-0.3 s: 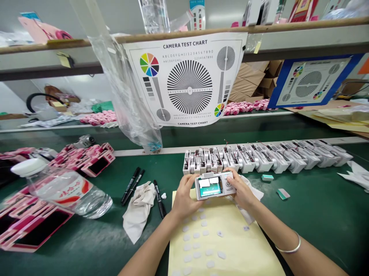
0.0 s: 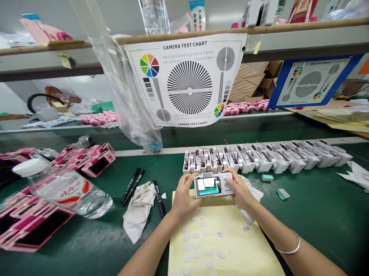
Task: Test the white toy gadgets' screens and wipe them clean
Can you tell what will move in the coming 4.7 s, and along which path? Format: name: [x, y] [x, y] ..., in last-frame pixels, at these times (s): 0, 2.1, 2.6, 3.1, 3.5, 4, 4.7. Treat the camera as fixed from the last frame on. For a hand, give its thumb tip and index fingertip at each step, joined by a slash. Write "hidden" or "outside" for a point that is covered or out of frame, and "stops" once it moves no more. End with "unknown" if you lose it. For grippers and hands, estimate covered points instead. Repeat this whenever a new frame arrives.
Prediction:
white toy camera: [214, 185] [215, 186] [215, 185] [215, 185] [215, 185] [215, 186] [214, 205]
left hand: [203, 193]/[199, 175] [205, 195]/[200, 176] [204, 194]/[200, 176] [204, 193]/[199, 175] [204, 193]/[199, 175] [207, 196]/[201, 177] [224, 233]/[205, 192]

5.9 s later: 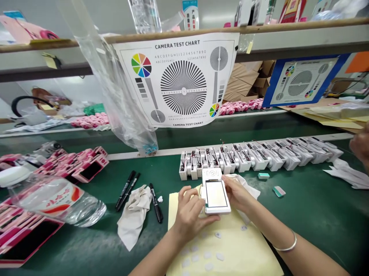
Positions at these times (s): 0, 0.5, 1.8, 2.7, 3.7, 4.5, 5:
white toy camera: [215, 192] [215, 196] [210, 186] [210, 194] [203, 185] [209, 179] [211, 183]
left hand: [220, 215]/[205, 206] [225, 225]/[207, 216] [208, 202]/[198, 186] [214, 211]/[204, 191] [204, 198]/[190, 183] [197, 191]/[192, 172] [205, 197]/[197, 176]
right hand: [219, 176]/[214, 177] [218, 178]/[210, 183] [219, 182]/[216, 174] [216, 186]/[212, 182] [217, 183]/[213, 179] [221, 176]/[220, 174] [222, 172]/[218, 175]

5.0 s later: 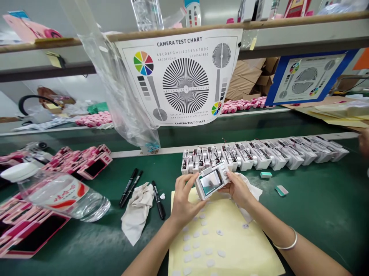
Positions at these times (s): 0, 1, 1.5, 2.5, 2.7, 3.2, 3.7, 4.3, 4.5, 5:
white toy camera: [213, 181] [213, 183] [210, 191] [314, 156] [303, 163] [295, 165] [294, 160] [293, 157] [291, 159] [288, 160]
left hand: [207, 195]/[199, 174] [209, 197]/[197, 176] [213, 208]/[198, 181] [310, 175]/[295, 158] [304, 180]/[283, 158] [301, 182]/[278, 164] [310, 176]/[292, 163] [312, 179]/[298, 177] [308, 180]/[296, 178] [303, 174]/[294, 177]
right hand: [223, 170]/[220, 174] [226, 172]/[220, 178] [220, 177]/[217, 185] [323, 142]/[311, 149] [313, 143]/[299, 148] [308, 149]/[297, 147] [304, 154]/[291, 152] [318, 147]/[294, 148] [321, 148]/[293, 150] [312, 146]/[291, 150]

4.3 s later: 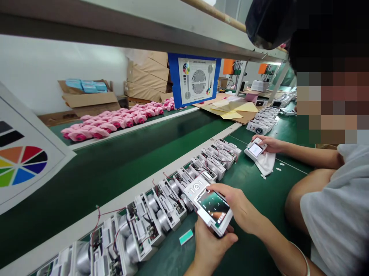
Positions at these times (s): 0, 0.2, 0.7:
left hand: [235, 234]/[223, 220] [232, 229]/[221, 219] [225, 221]/[220, 215]
right hand: [227, 193]/[207, 188] [230, 197]/[207, 192] [221, 182]/[205, 188]

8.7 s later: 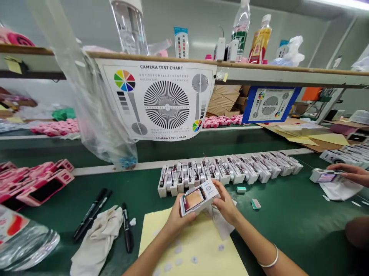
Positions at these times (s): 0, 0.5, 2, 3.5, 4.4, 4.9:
white toy camera: [199, 199] [197, 210] [193, 196] [201, 212] stops
left hand: [195, 213]/[189, 199] [201, 235]/[186, 205] [194, 215]/[181, 197] [194, 223]/[188, 204] [194, 223]/[186, 201] [194, 223]/[187, 201]
right hand: [213, 200]/[210, 182] [228, 213]/[215, 186] [212, 196]/[215, 192] [214, 203]/[206, 199] [216, 200]/[209, 199] [215, 200]/[209, 199]

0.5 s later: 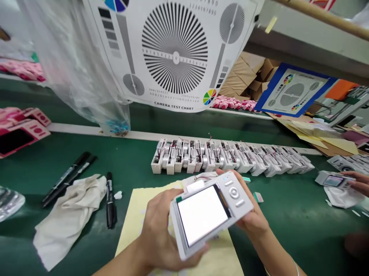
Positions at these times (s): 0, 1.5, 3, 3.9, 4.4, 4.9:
white toy camera: [210, 212] [200, 185] [211, 210] [209, 209] [207, 208] [206, 205]
left hand: [203, 236]/[187, 194] [191, 200]/[178, 178] [190, 210]/[187, 189] [189, 208]/[185, 185] [190, 208]/[185, 184] [191, 207]/[187, 181]
right hand: [244, 214]/[226, 174] [218, 184]/[220, 180] [221, 194]/[209, 187] [223, 190]/[212, 186] [221, 189]/[212, 185] [210, 190]/[209, 183]

